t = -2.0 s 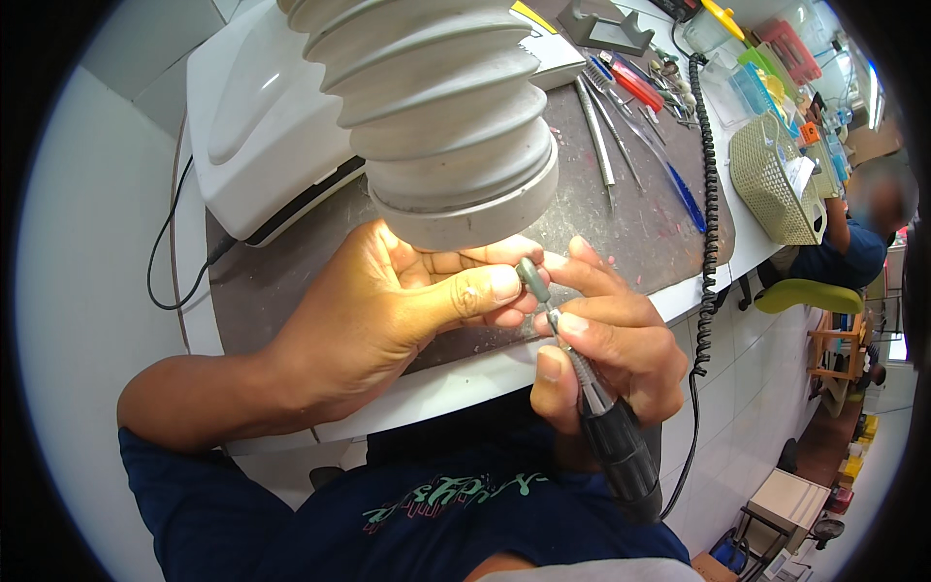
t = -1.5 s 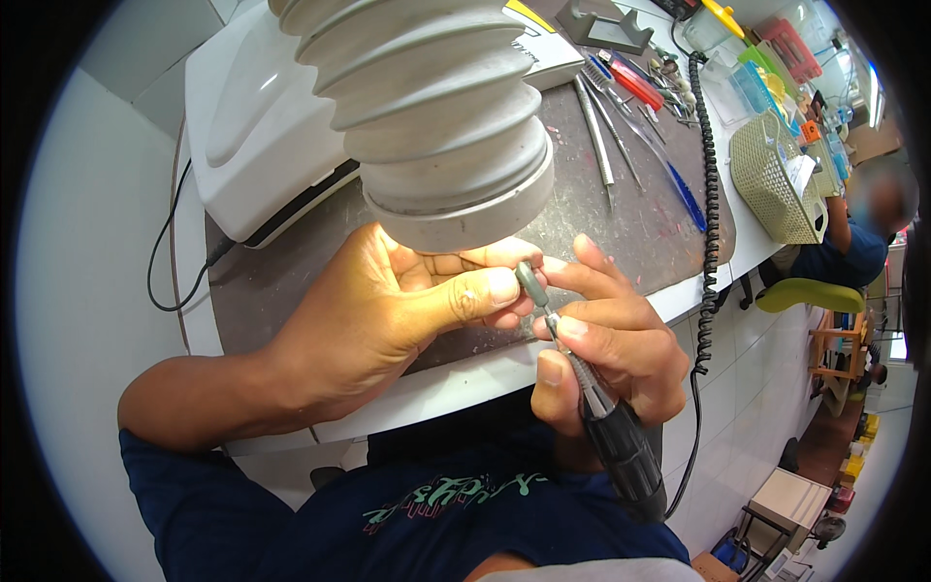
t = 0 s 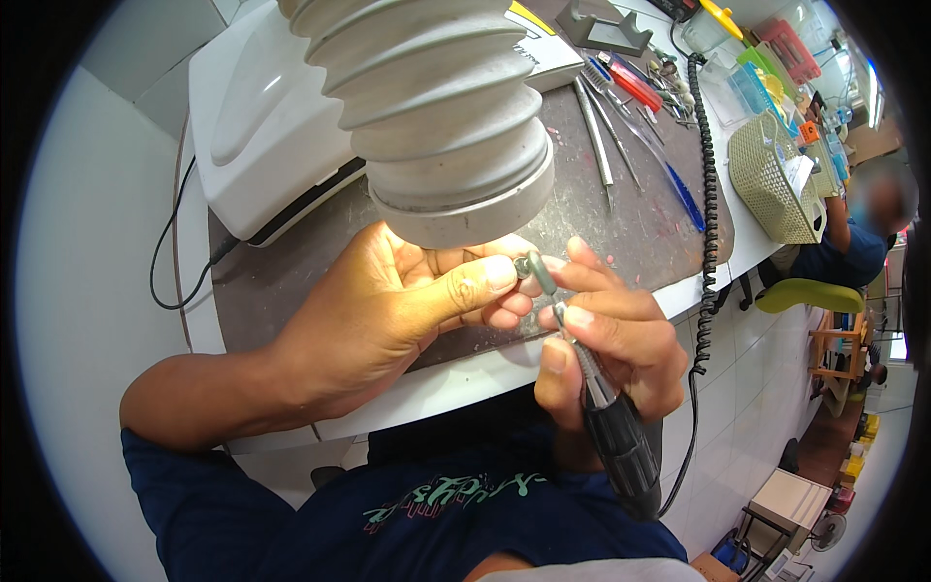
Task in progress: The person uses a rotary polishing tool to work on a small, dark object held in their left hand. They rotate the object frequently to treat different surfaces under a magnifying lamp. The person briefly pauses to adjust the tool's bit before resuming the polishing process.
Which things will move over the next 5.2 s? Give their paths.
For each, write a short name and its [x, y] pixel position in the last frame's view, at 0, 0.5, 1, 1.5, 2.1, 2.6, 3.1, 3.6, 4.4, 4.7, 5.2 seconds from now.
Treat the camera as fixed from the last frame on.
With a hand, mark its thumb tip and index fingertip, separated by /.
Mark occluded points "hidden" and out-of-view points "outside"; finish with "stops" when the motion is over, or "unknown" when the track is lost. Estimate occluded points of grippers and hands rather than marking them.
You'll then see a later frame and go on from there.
right hand: [535, 331]/[570, 316] [537, 335]/[575, 317] [539, 335]/[577, 315] [541, 331]/[584, 310] [535, 339]/[573, 316] [533, 338]/[576, 317] [540, 339]/[580, 316] [543, 349]/[582, 315] [539, 330]/[577, 311] [534, 333]/[572, 314] [535, 337]/[572, 319]

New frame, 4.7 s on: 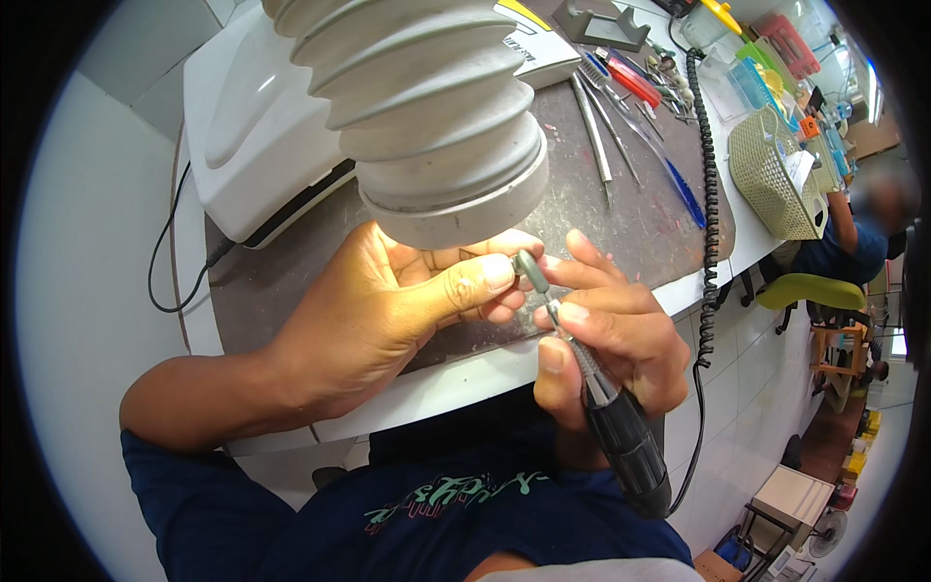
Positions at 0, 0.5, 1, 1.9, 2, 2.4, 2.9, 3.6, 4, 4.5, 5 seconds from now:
left hand: [506, 271]/[523, 255] [507, 272]/[524, 250] [505, 272]/[517, 241] [507, 271]/[522, 244] [507, 272]/[522, 246] [509, 272]/[524, 252] [508, 273]/[523, 254] [505, 262]/[525, 248] [504, 259]/[530, 252] [507, 273]/[520, 249] [505, 269]/[516, 235]
right hand: [531, 333]/[569, 313] [532, 337]/[569, 318] [533, 336]/[571, 313] [536, 337]/[572, 317] [536, 338]/[572, 319] [534, 337]/[572, 318] [538, 331]/[575, 311] [541, 324]/[581, 306] [543, 335]/[578, 310] [541, 337]/[576, 313] [545, 348]/[579, 313]

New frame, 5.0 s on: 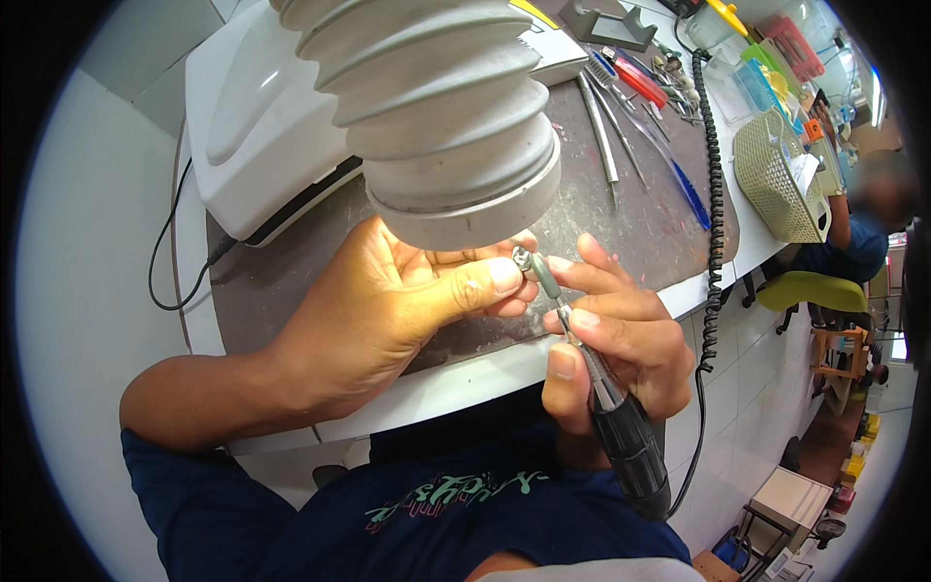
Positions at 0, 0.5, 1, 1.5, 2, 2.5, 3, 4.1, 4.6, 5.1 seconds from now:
black and silver rotary polishing handpiece: [612, 407] [608, 407] [607, 409] [614, 408] [608, 412] [609, 407] [609, 407] [631, 402] [626, 404] [623, 400]
left hand: [511, 270]/[521, 236] [509, 270]/[515, 236] [507, 271]/[517, 238] [507, 269]/[517, 236] [509, 272]/[519, 236] [509, 274]/[516, 239] [508, 276]/[517, 238] [519, 284]/[527, 244] stops
right hand: [550, 351]/[585, 315] [542, 345]/[580, 319] [544, 356]/[583, 320] [549, 352]/[589, 317] [536, 338]/[575, 315] [535, 336]/[574, 314] [537, 336]/[575, 315] [551, 338]/[600, 315] [543, 338]/[588, 320] [542, 338]/[582, 317]

